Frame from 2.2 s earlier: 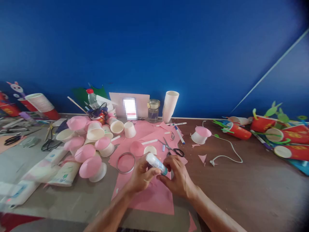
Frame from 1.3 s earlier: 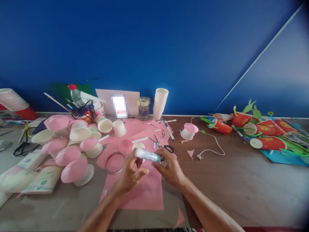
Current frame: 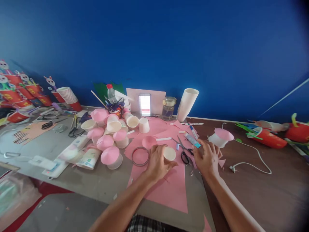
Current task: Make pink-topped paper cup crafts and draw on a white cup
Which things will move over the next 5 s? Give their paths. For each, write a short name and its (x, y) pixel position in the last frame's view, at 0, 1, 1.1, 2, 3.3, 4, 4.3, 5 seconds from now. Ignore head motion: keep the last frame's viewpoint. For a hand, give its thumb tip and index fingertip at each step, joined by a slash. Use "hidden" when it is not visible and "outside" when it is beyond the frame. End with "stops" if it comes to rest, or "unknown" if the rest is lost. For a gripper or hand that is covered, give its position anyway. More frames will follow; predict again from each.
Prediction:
white paper cup with green drawing: (169, 155) (168, 155) (168, 155) hidden hidden hidden hidden (166, 148)
pink paper cone: (149, 142) (148, 142) (149, 141) (170, 153) (169, 154) (169, 154) (166, 148) (157, 138)
left hand: (176, 164)/(168, 147) (175, 168)/(165, 151) (176, 169)/(166, 151) (174, 164)/(170, 155) (176, 165)/(170, 151) (171, 163)/(170, 154) (176, 159)/(170, 152) (162, 146)/(167, 146)
right hand: (194, 146)/(196, 141) (152, 138)/(153, 135) (151, 137)/(151, 136) (178, 164)/(172, 160) (168, 158)/(166, 145) (167, 157)/(165, 147) (184, 148)/(179, 137) (170, 156)/(167, 144)

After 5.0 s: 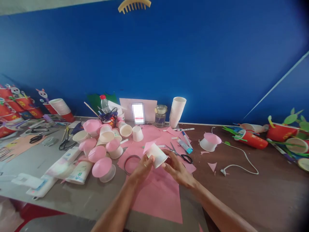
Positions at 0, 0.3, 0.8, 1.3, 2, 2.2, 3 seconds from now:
white paper cup with green drawing: (158, 156) (159, 157) (159, 154) (168, 167) (166, 165) stops
pink paper cone: (149, 146) (150, 148) (154, 144) (168, 152) (166, 152) stops
left hand: (153, 154)/(160, 154) (155, 156)/(164, 157) (158, 156)/(163, 155) (164, 166)/(172, 162) (163, 162)/(171, 162) (163, 162)/(171, 162) (162, 161)/(169, 160)
right hand: (162, 164)/(159, 152) (165, 161)/(160, 155) (167, 161)/(163, 148) (172, 160)/(166, 142) (167, 160)/(162, 149) stops

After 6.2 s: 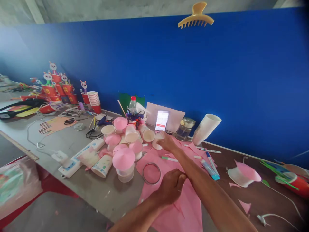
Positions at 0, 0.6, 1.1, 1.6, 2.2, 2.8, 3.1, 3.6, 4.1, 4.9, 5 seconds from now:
clear glue bottle with teal end: (210, 170) (210, 170) (212, 168) (208, 164) (207, 164) (207, 166) (210, 164) (213, 164) (213, 164) (209, 165) (209, 166)
plain white paper cup: (158, 141) (202, 190) (185, 172) (190, 181) (189, 180) (187, 177) (188, 177) (193, 179) (179, 171) (183, 167) (184, 167)
left hand: (184, 174)/(188, 183) (191, 177)/(194, 169) (186, 171)/(186, 166) (195, 185)/(188, 173) (194, 185)/(186, 170) (191, 184)/(185, 168) (195, 187)/(186, 167) (184, 172)/(193, 170) (172, 163)/(185, 163) (176, 160)/(181, 157) (177, 161)/(180, 158)
right hand: (157, 142)/(157, 131) (212, 193)/(196, 166) (215, 171)/(208, 167) (205, 172)/(199, 169) (206, 175)/(203, 174) (212, 172)/(212, 168) (217, 170)/(215, 165) (218, 170)/(215, 164) (218, 170)/(215, 165) (215, 172)/(213, 166) (214, 172)/(213, 166)

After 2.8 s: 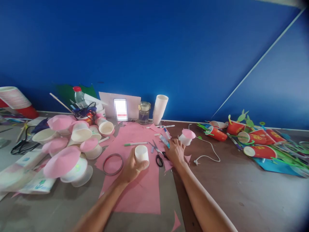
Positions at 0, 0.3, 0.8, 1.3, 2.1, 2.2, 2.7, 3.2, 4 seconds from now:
clear glue bottle with teal end: (165, 140) (166, 138) (167, 138) (167, 138) (165, 140) (165, 141) (165, 144) (165, 145) (166, 147)
plain white paper cup: (141, 157) (143, 156) (140, 157) (131, 154) (136, 150) (137, 149) (147, 162) (144, 158) (142, 157)
white marker with green tip: (136, 144) (136, 144) (136, 144) (136, 144) (136, 144) (136, 144) (136, 144) (136, 144) (151, 138)
left hand: (147, 160)/(143, 149) (150, 162)/(143, 148) (134, 154)/(145, 149) (126, 150)/(140, 145) (130, 146)/(137, 141) (131, 146)/(137, 142) (150, 169)/(148, 150) (140, 167)/(143, 148) (125, 150)/(126, 145)
right hand: (166, 145)/(167, 141) (169, 142)/(169, 138) (169, 141)/(167, 138) (169, 141)/(168, 138) (168, 143)/(168, 139) (168, 144)/(167, 139) (165, 144)/(163, 140) (152, 143)/(150, 142) (156, 136)/(155, 136)

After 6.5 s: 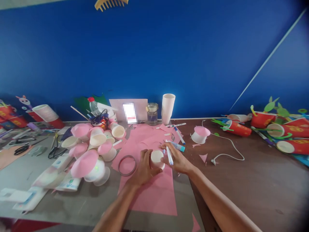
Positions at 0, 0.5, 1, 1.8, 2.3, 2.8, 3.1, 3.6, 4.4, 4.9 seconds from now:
plain white paper cup: (157, 160) (160, 154) (158, 153) (154, 150) (152, 149) (152, 150) stops
white marker with green tip: (169, 155) (171, 150) (170, 150) (164, 157) (165, 158) (172, 156) (176, 155) stops
left hand: (162, 169)/(154, 151) (155, 155)/(159, 152) (161, 159)/(164, 149) (155, 155)/(155, 146) (149, 151)/(152, 143) (151, 154)/(152, 142) stops
right hand: (161, 159)/(161, 148) (162, 152)/(163, 143) (161, 151)/(163, 142) (158, 159)/(158, 147) (160, 159)/(157, 148) unknown

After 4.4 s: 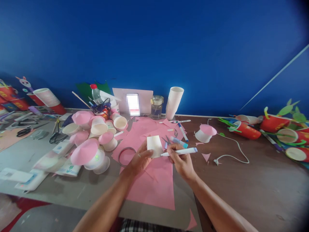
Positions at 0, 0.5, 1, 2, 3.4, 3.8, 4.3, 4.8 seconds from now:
left hand: (154, 150)/(156, 136) (154, 150)/(156, 136) (153, 150)/(155, 136) (149, 145)/(154, 137) stops
right hand: (169, 148)/(170, 156) (170, 147)/(170, 155) (171, 146)/(171, 153) (169, 149)/(166, 148) (165, 153)/(163, 154) (168, 150)/(166, 150) (166, 151)/(164, 153) (167, 151)/(165, 154)

